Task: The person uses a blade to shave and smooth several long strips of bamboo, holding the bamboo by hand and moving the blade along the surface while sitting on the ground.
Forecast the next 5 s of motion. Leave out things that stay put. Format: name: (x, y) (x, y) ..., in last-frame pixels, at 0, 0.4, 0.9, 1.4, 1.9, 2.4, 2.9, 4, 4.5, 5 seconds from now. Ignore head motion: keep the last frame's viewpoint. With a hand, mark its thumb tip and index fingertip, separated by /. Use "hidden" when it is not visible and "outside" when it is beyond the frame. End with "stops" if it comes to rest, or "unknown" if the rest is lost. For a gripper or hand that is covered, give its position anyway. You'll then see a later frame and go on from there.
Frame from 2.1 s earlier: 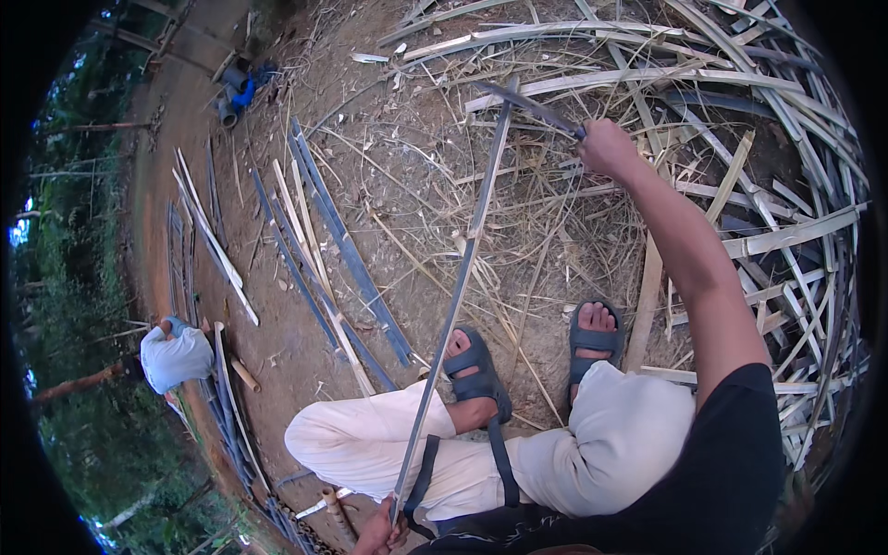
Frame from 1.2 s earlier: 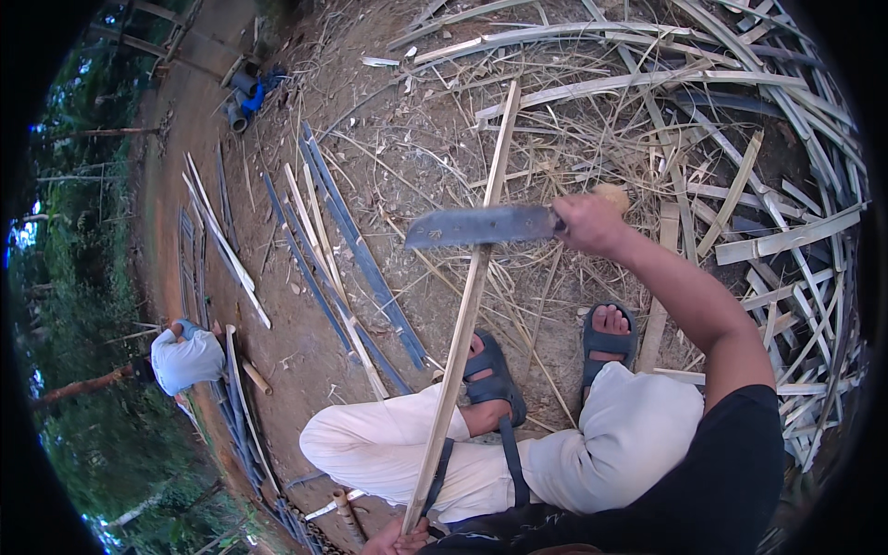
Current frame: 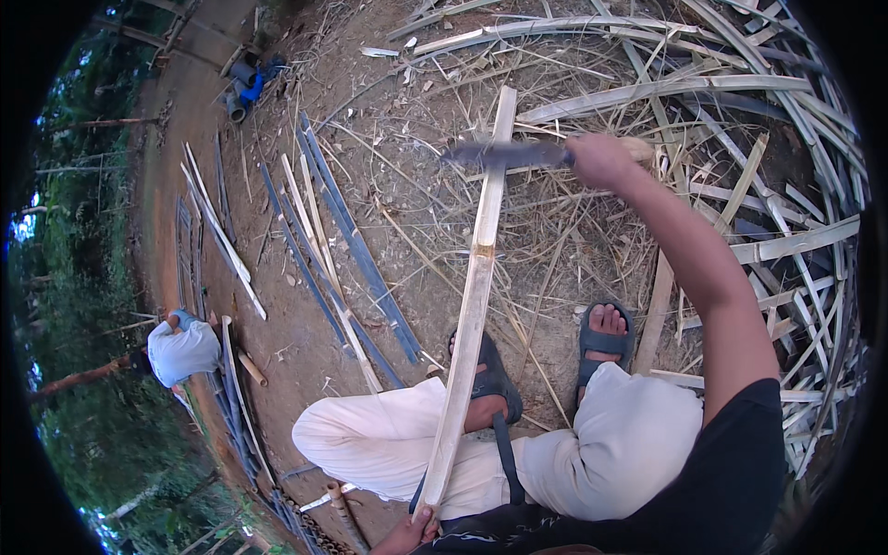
wood-handled machete: (541, 154) (543, 149) (534, 139) (506, 186) (508, 206) (467, 423) (453, 462) (564, 291) (521, 359) (542, 314)
bamboo strip with dark outer side and pale inner side: (481, 264) (485, 272) (483, 278) (478, 289) (480, 281) (487, 275) (505, 228) (547, 236) (536, 246) (545, 246)
left hand: (428, 501)/(430, 528) (430, 507)/(433, 530) (424, 514)/(428, 531) (423, 515)/(428, 532) (414, 518)/(427, 527) (441, 503)/(459, 522) (447, 486)/(453, 506) (460, 481)/(460, 503) (453, 485)/(450, 509) (465, 488)/(463, 511)
right hand: (578, 162)/(578, 155) (585, 156)/(584, 151) (577, 148)/(576, 141) (567, 181)/(566, 175) (560, 214)/(562, 205) (538, 382)/(536, 353) (551, 368)/(553, 342) (610, 245)/(622, 235) (569, 339)/(570, 322) (611, 270)/(621, 256)

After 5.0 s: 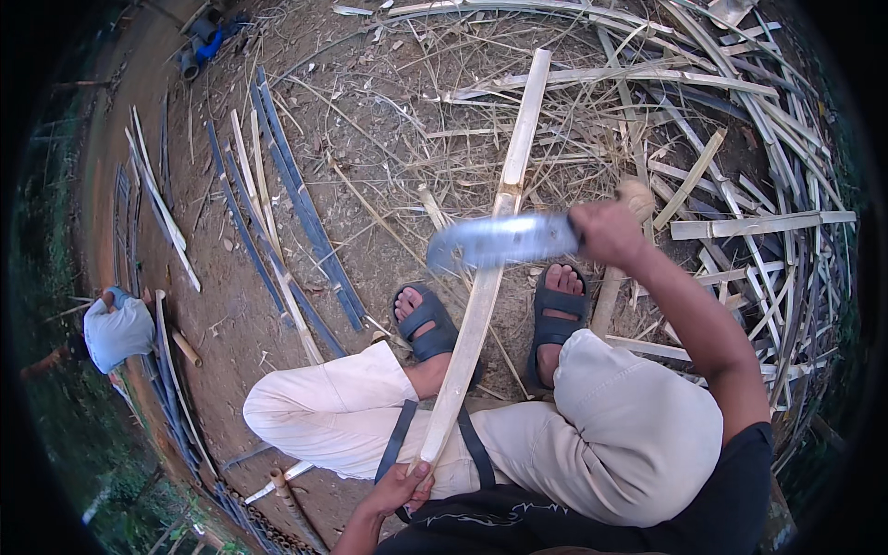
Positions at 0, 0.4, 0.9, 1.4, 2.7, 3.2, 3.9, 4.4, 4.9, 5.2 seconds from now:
wood-handled machete: (538, 236) (562, 182) (593, 90) (544, 109) (626, 143) (626, 143) (626, 143) (597, 153) (552, 144) (389, 342)
bamboo strip with dark outer side and pale inner side: (506, 204) (502, 204) (481, 205) (459, 225) (350, 77) outside (240, 297) (322, 225) (352, 230) (362, 243)
left hand: (427, 461)/(427, 486) (420, 462)/(418, 489) (390, 463)/(393, 489) (390, 474)/(396, 497) (374, 428)/(397, 455) (458, 257)/(439, 223) (84, 473)/(108, 459) (160, 491)/(181, 443) outside/(180, 542) outside
right hand: (573, 230)/(584, 218) (587, 192)/(593, 181) (596, 122)/(603, 125) (551, 142)/(554, 145) (545, 171)/(563, 158) (473, 120)/(483, 120) (438, 168)/(449, 134) (607, 220)/(624, 192) (556, 210)/(573, 200) (487, 341)/(468, 291)

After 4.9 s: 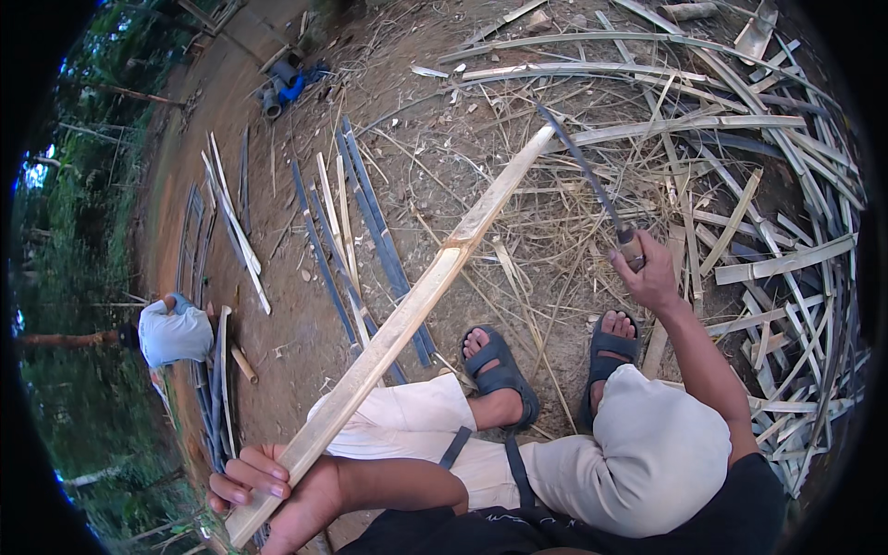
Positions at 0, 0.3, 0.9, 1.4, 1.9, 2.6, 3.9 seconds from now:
wood-handled machete: (604, 198) (473, 344) (492, 328) (501, 319) (506, 312) (499, 288) (517, 271)
bamboo strip with dark outer side and pale inner side: (447, 261) (456, 269) (461, 273) (463, 276) (473, 276) (466, 258) (462, 290)
left hand: outside/(226, 499) outside/(261, 518) outside/(274, 526) outside/(288, 532) outside/(302, 548) outside/(273, 530) outside/(318, 550)
right hand: (609, 258)/(625, 248) (548, 362)/(535, 317) (555, 346)/(548, 308) (562, 317)/(568, 302) (556, 325)/(563, 304) (551, 303)/(559, 286) (568, 289)/(580, 279)

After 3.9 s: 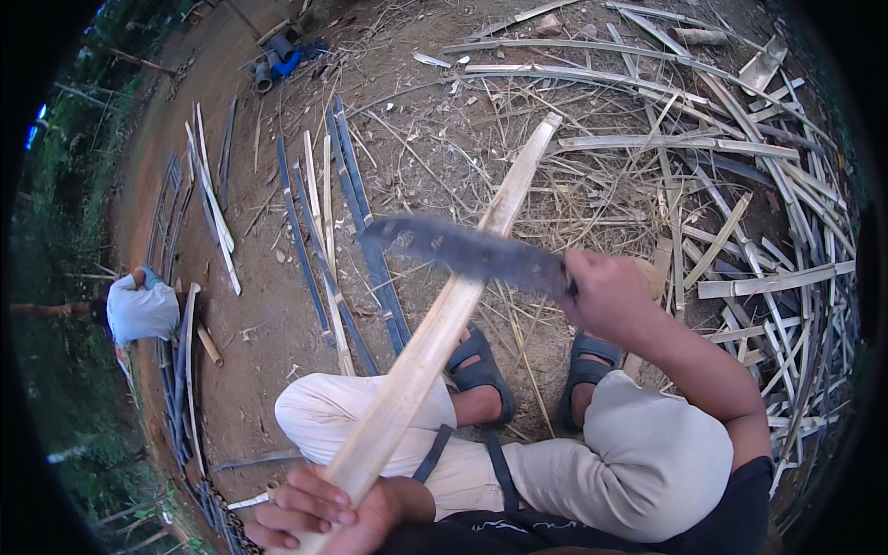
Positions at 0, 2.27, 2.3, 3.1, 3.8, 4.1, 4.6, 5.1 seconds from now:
wood-handled machete: (519, 265) (653, 347) (653, 347) (653, 347) (640, 274) (639, 281) (535, 287) (537, 285)
bamboo strip with dark outer side and pale inner side: (469, 277) (350, 319) (368, 310) (399, 295) (405, 270) (448, 284) (489, 249) (484, 251)

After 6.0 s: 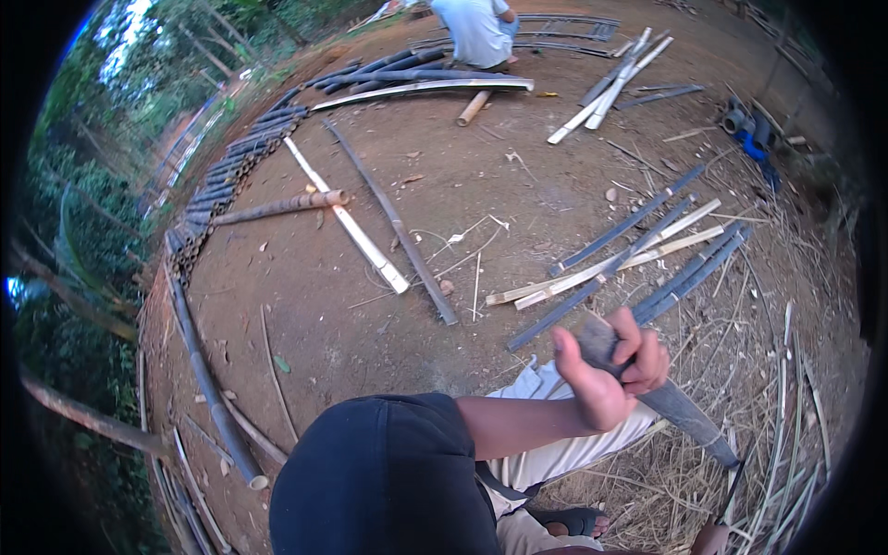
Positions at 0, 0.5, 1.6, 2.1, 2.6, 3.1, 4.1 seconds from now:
wood-handled machete: (727, 499) hidden outside outside outside (658, 510) hidden
bamboo strip with dark outer side and pale inner side: (697, 423) (673, 389) (778, 453) hidden hidden (664, 472) (611, 500)
left hand: (545, 324)/(629, 352) (488, 184)/(585, 217) unknown
right hand: (711, 509)/(728, 501) (669, 444)/(693, 427) (692, 506)/(714, 505) unknown

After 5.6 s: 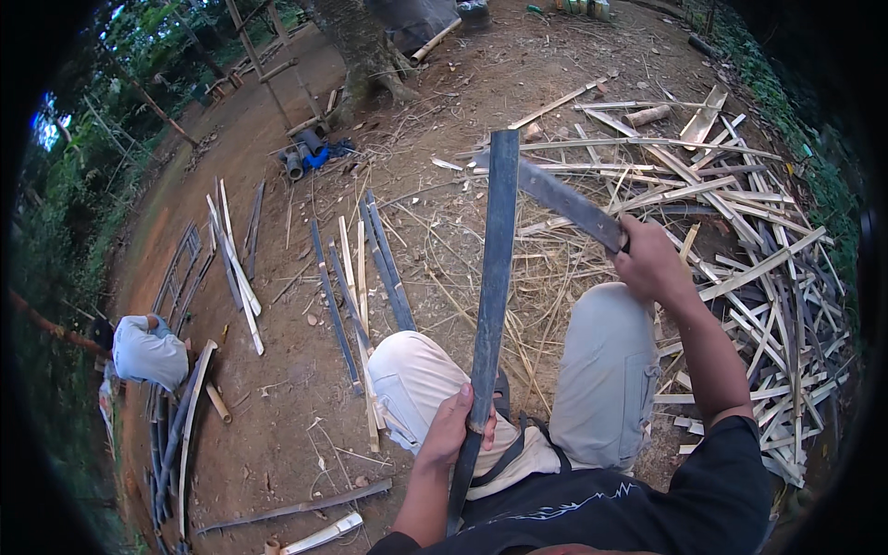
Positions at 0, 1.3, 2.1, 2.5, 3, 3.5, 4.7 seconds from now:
wood-handled machete: (586, 214) (575, 235) (562, 278) (593, 175) (554, 122) (602, 108) (587, 180)
bamboo strip with dark outer side and pale inner side: (483, 388) (509, 396) (508, 388) (499, 405) (504, 350) (524, 330) (526, 305)
left hand: (462, 383)/(495, 409) (492, 373)/(517, 414) (488, 391)/(509, 434) (482, 407)/(505, 443) (488, 324)/(514, 361) (481, 391)/(513, 408) (484, 376)/(516, 405)
right hand: (617, 253)/(626, 239) (623, 264)/(623, 246) (620, 262)/(617, 245) (628, 203)/(637, 196) (531, 166)/(553, 179) (571, 128)/(579, 146) (627, 225)/(628, 214)

